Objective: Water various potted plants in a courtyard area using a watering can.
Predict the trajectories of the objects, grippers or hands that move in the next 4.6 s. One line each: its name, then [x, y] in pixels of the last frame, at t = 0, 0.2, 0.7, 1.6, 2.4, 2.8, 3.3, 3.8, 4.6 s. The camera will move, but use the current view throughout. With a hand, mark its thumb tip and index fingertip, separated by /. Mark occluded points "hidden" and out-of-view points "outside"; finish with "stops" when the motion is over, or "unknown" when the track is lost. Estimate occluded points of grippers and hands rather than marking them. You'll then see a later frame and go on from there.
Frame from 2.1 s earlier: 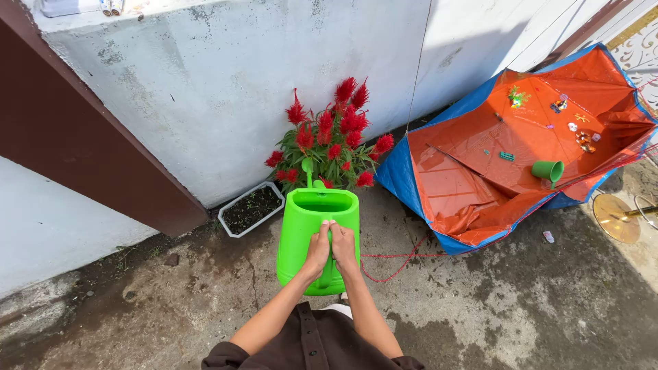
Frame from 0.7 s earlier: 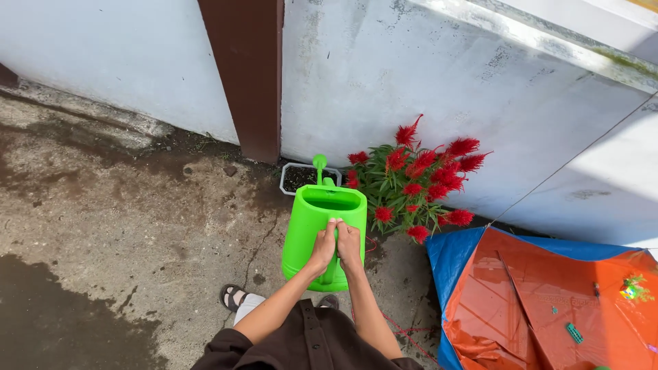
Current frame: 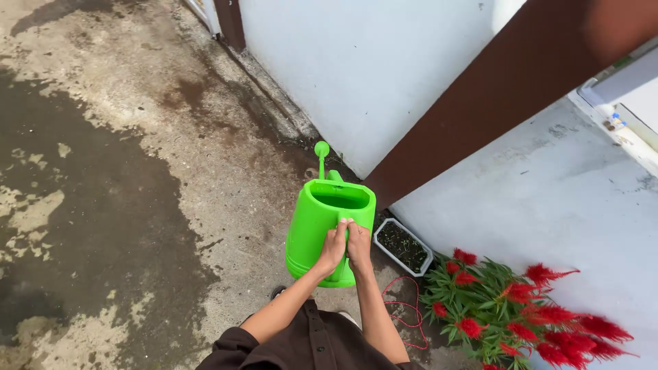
green plastic watering can: [330, 227] [293, 216] [184, 215] outside outside outside outside outside outside
left hand: [343, 221]/[350, 238] [301, 208]/[314, 218] [182, 202]/[202, 199] outside outside outside outside outside outside
right hand: [351, 219]/[346, 235] [309, 204]/[304, 219] [189, 193]/[200, 207] outside outside outside outside outside outside

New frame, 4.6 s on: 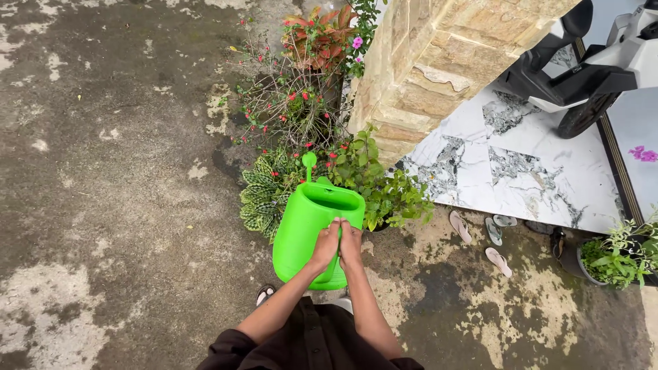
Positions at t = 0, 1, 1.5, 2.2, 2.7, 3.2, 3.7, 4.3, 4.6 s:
green plastic watering can: [320, 230] [311, 247] [406, 273] outside outside outside outside outside outside
left hand: [337, 219]/[343, 235] [321, 232]/[333, 244] [423, 269]/[425, 284] [582, 369]/outside outside outside outside outside outside
right hand: [344, 218]/[335, 227] [329, 233]/[321, 241] [430, 271]/[418, 280] outside outside outside outside outside outside

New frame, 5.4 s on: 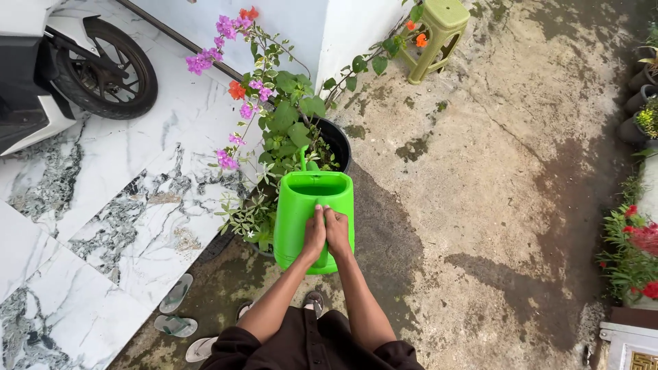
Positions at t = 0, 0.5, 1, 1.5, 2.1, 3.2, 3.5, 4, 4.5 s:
green plastic watering can: [315, 217] [338, 163] [346, 118] [382, 114] [373, 151] [406, 116] [399, 124] [402, 140] [408, 122]
left hand: [318, 206]/[329, 223] [347, 153]/[355, 168] [348, 107]/[361, 121] [381, 107]/[394, 118] [366, 144]/[381, 148] [407, 102]/[419, 107] [399, 112]/[408, 113] [399, 125]/[409, 125] [406, 108]/[418, 113]
right hand: [326, 205]/[318, 219] [353, 153]/[347, 163] [354, 107]/[351, 117] [386, 102]/[388, 114] [370, 138]/[370, 146] [409, 98]/[408, 105] [397, 110]/[401, 117] [398, 123]/[401, 131] [408, 104]/[408, 112]

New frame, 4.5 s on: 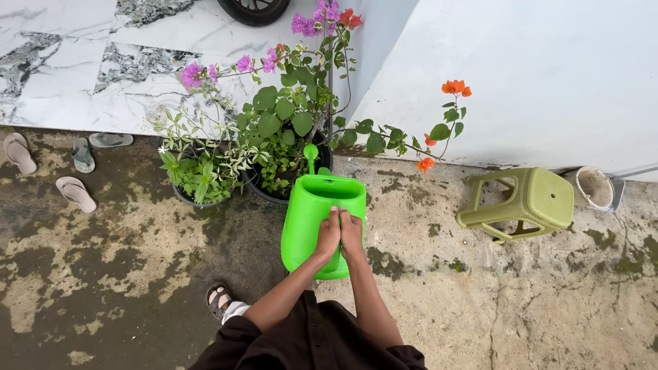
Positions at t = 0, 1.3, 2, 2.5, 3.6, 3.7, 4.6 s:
green plastic watering can: [324, 221] [322, 216] [317, 206] [297, 231] [278, 218] [263, 223] [200, 196]
left hand: [334, 207]/[346, 226] [333, 205]/[345, 223] [321, 199]/[336, 214] [311, 219]/[323, 237] [287, 204]/[305, 215] [270, 208]/[290, 217] [204, 180]/[228, 191]
right hand: [343, 208]/[334, 213] [342, 206]/[334, 208] [330, 198]/[324, 210] [319, 219]/[310, 226] [296, 202]/[290, 211] [280, 204]/[274, 211] [216, 178]/[213, 192]

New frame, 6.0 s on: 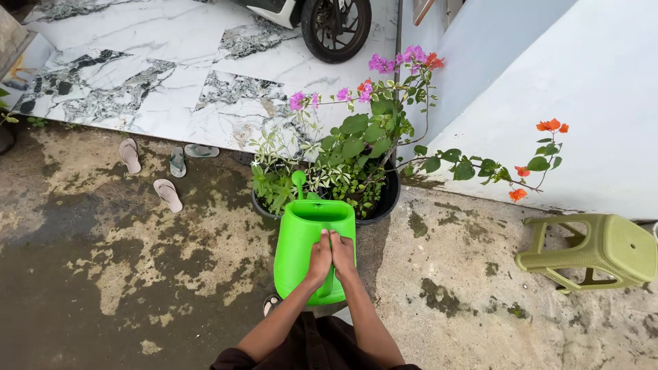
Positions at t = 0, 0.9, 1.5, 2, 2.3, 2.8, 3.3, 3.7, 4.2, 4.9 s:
green plastic watering can: [316, 247] [438, 231] [407, 218] [385, 216] [417, 204] [445, 198] [416, 227] [377, 253] [406, 261] [406, 237]
left hand: [324, 231]/[337, 247] [453, 219]/[461, 235] [420, 205]/[429, 221] [401, 206]/[406, 225] [428, 194]/[433, 212] [452, 187]/[461, 198] [423, 213]/[433, 226] [388, 241]/[399, 253] [417, 249]/[424, 259] [413, 226]/[424, 236]
right hand: [332, 231]/[327, 242] [459, 221]/[449, 224] [425, 206]/[416, 212] [406, 209]/[395, 215] [435, 196]/[424, 202] [458, 188]/[449, 197] [428, 213]/[420, 222] [393, 242]/[385, 250] [424, 250]/[414, 255] [420, 225]/[415, 238]

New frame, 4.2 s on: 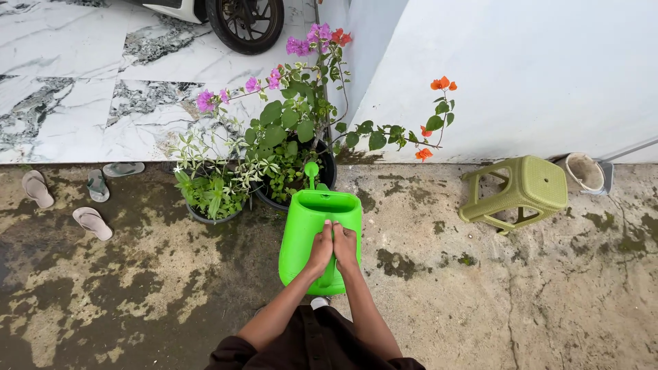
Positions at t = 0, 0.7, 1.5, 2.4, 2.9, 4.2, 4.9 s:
green plastic watering can: [321, 236] [316, 213] [237, 242] [396, 327] outside outside outside
left hand: [327, 222]/[339, 230] [319, 201]/[335, 208] [239, 225]/[261, 233] [409, 324]/[406, 340] outside outside outside
right hand: [336, 222]/[327, 229] [328, 198]/[325, 212] [250, 222]/[246, 234] [415, 329]/[403, 340] outside outside outside

